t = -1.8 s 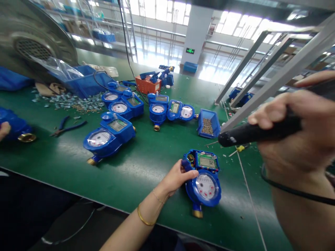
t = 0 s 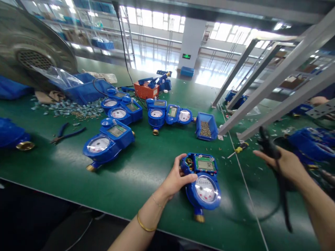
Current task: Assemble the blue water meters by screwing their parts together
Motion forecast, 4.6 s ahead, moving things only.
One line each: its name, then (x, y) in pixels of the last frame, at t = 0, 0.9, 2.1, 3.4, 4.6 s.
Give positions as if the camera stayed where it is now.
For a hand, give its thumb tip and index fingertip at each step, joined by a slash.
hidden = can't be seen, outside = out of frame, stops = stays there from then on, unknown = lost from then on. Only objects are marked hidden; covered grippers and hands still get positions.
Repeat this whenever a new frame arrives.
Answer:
blue water meter with open circuit board compartment: (202, 183) (214, 178) (212, 178) (213, 176) hidden
yellow and black screwdriver: (239, 149) (239, 149) (239, 149) (262, 206) (259, 205)
left hand: (199, 177)/(186, 157) (198, 185)/(189, 177) (208, 183)/(201, 160) (195, 167)/(198, 161) unknown

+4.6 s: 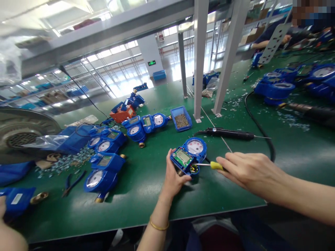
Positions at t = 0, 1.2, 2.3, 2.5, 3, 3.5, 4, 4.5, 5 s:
yellow and black screwdriver: (216, 166) (201, 164) (227, 150) (230, 149) stops
right hand: (221, 166)/(222, 165) (211, 165)/(215, 166) (190, 167)/(176, 141) (187, 168)/(174, 147) (188, 169)/(180, 148) (186, 167)/(178, 140) (199, 172)/(190, 144) stops

